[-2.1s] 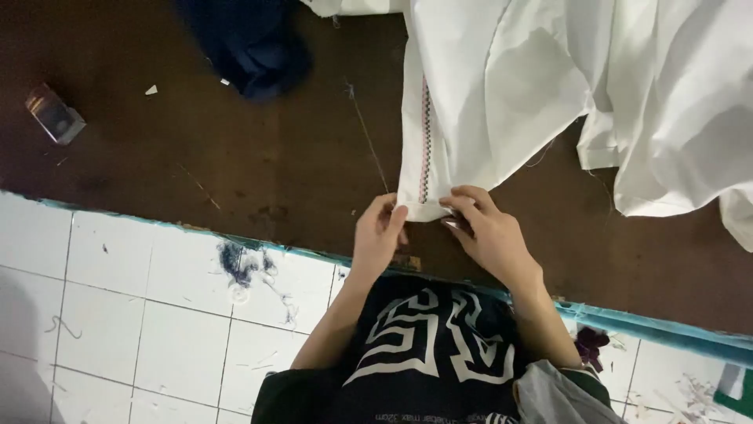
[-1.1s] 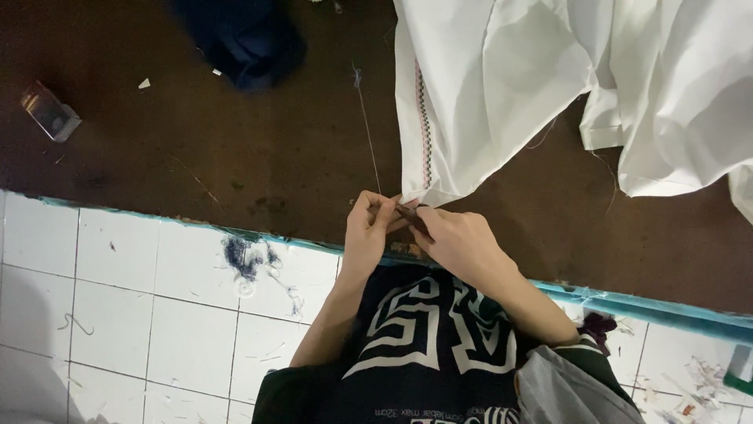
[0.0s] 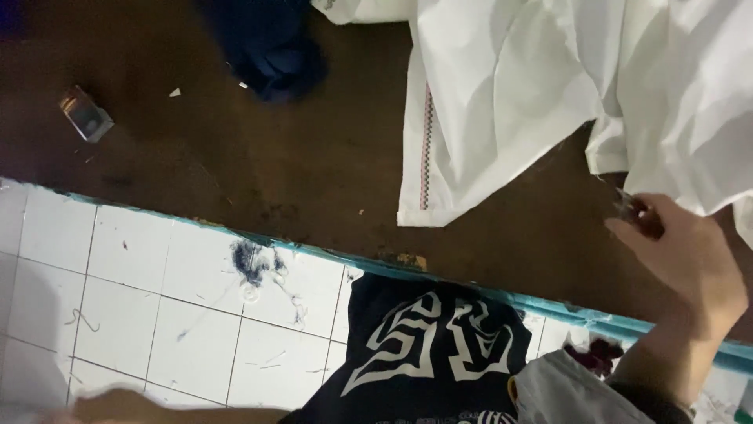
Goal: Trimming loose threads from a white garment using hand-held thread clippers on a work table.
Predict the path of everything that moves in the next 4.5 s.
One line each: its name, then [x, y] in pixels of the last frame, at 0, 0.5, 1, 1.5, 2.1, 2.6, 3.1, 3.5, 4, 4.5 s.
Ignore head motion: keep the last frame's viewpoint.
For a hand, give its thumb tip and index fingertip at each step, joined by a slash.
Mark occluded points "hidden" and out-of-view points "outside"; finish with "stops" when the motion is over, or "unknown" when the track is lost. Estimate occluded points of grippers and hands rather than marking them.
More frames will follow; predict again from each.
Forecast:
white garment with zigzag trim: [565, 85] [605, 97] [561, 119] [553, 119] [580, 100] [552, 133] [562, 135] [563, 131] [557, 131] [555, 132]
thread clippers: [635, 211] [607, 185] [589, 249] [502, 237] [471, 218] [489, 237] [468, 235] [479, 240] [472, 235] [472, 243]
right hand: [615, 223]/[632, 206] [604, 193]/[615, 179] [575, 252]/[573, 238] [493, 248]/[492, 220] [461, 218]/[460, 205] [476, 246]/[489, 230] [462, 253]/[475, 240] [471, 254]/[479, 241] [466, 246]/[476, 236] [467, 255]/[479, 245]

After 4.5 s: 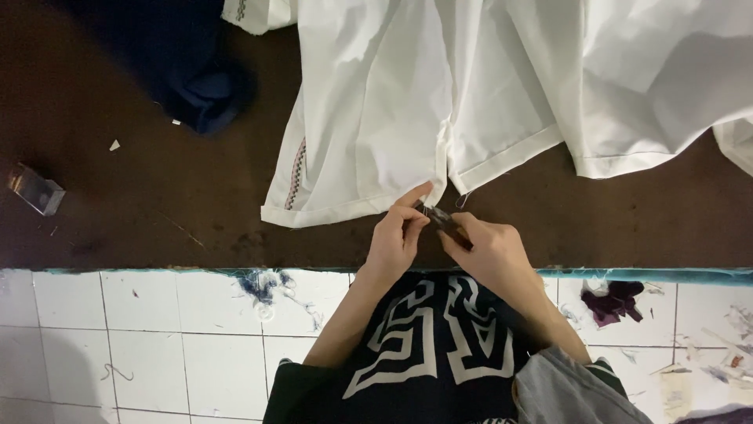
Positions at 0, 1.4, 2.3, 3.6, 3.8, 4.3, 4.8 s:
white garment with zigzag trim: [494, 85] [493, 92] [489, 97] [495, 66] [499, 62] [498, 72] [489, 78]
thread clippers: [444, 221] [461, 194] [452, 219] [503, 202] [506, 204] [465, 169] [462, 163]
left hand: [423, 220]/[422, 220] [413, 193]/[418, 202] [415, 211]/[418, 214] [452, 166]/[447, 152] [443, 158]/[438, 146] [430, 151]/[427, 152] [424, 148]/[424, 153]
right hand: [440, 235]/[451, 221] [438, 194]/[437, 192] [451, 234]/[459, 222] [506, 203]/[504, 185] [509, 204]/[506, 188] [463, 180]/[457, 155] [454, 176]/[468, 163]

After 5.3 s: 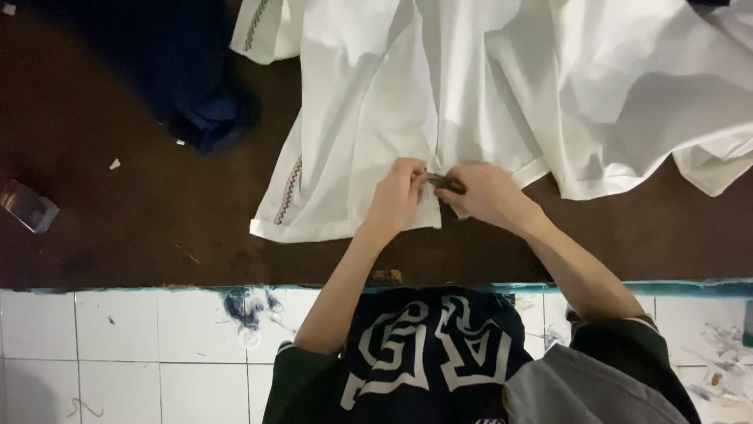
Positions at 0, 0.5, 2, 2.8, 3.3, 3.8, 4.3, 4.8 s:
white garment with zigzag trim: [485, 100] [475, 110] [475, 110] [490, 126] [499, 119] [493, 122] stops
thread clippers: [446, 183] [517, 168] [492, 181] [519, 224] [504, 225] [480, 222] [462, 201] [460, 202]
left hand: [423, 170]/[422, 172] [328, 297]/[331, 308] [375, 273]/[361, 242] [472, 211]/[474, 211] [453, 181]/[452, 183] [442, 179]/[441, 183] stops
right hand: [439, 192]/[449, 183] [499, 176]/[508, 166] [477, 194]/[494, 186] [509, 235]/[519, 208] [492, 237]/[505, 212] [475, 234]/[484, 220] [461, 215]/[471, 203] [455, 212]/[467, 205]

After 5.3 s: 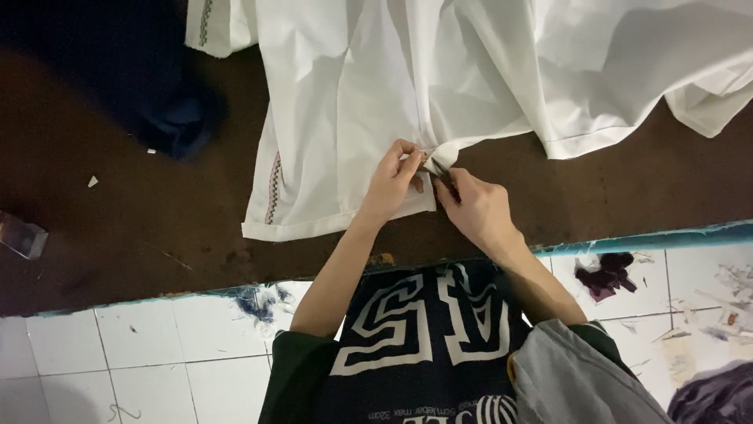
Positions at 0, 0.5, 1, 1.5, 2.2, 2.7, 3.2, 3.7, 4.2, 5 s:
white garment with zigzag trim: [459, 85] [462, 87] [464, 87] [451, 91] [452, 94] [452, 90] [448, 78] [447, 100] [440, 111] [492, 75]
thread clippers: [445, 177] [470, 197] [458, 192] [600, 151] [455, 211] [445, 205] [440, 195] [444, 192] [442, 202] [470, 191]
left hand: [416, 154]/[421, 159] [433, 165]/[434, 166] [443, 175]/[443, 176] [523, 248]/[540, 248] [423, 197]/[428, 190] [422, 195]/[426, 192] [415, 188]/[416, 182] [419, 190]/[421, 180] [422, 195]/[420, 195] [428, 212]/[422, 210]
right hand: [441, 182]/[451, 180] [464, 206]/[475, 197] [456, 206]/[465, 193] [576, 156]/[586, 151] [457, 220]/[463, 207] [447, 213]/[453, 202] [437, 205]/[443, 192] [436, 199]/[441, 190] [435, 211]/[446, 192] [468, 196]/[458, 187]

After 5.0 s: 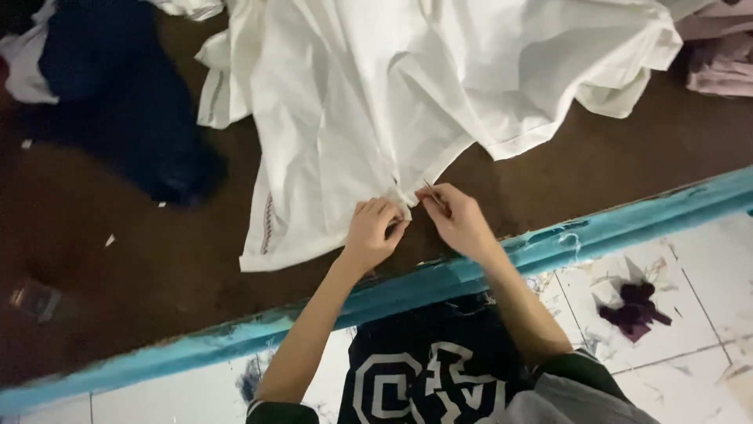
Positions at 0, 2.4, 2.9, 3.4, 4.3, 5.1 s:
white garment with zigzag trim: [429, 100] [450, 60] [410, 83] [397, 54] [406, 108] [418, 106]
thread clippers: [434, 196] hidden hidden hidden [575, 149] [604, 135]
left hand: [405, 226]/[400, 225] [433, 157]/[442, 154] [201, 128]/[191, 117] [231, 169]/[231, 153] [247, 208]/[240, 202] [231, 191]/[231, 193]

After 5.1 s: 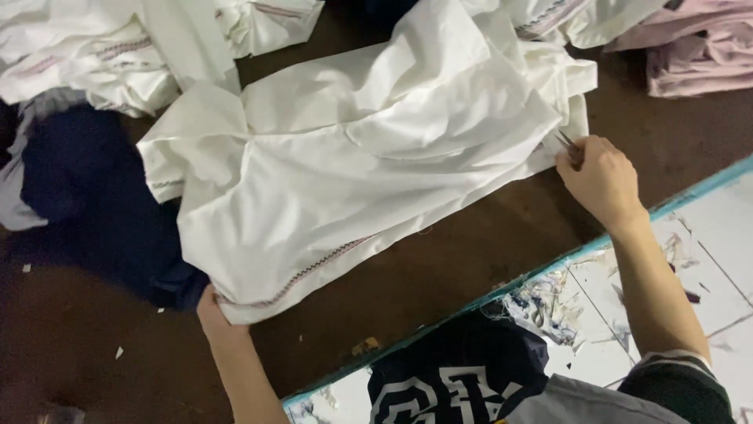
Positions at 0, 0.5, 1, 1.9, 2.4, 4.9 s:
white garment with zigzag trim: [382, 159] [409, 251] [284, 98] [350, 192] [350, 192] [346, 183]
thread clippers: [572, 148] hidden hidden [620, 125] [440, 247] [593, 124]
left hand: [220, 284]/[220, 287] [193, 386]/[171, 381] outside [222, 345]/[217, 333] [284, 324]/[275, 305] [206, 310]/[207, 303]
right hand: [559, 156]/[573, 158] [631, 208]/[629, 198] unknown

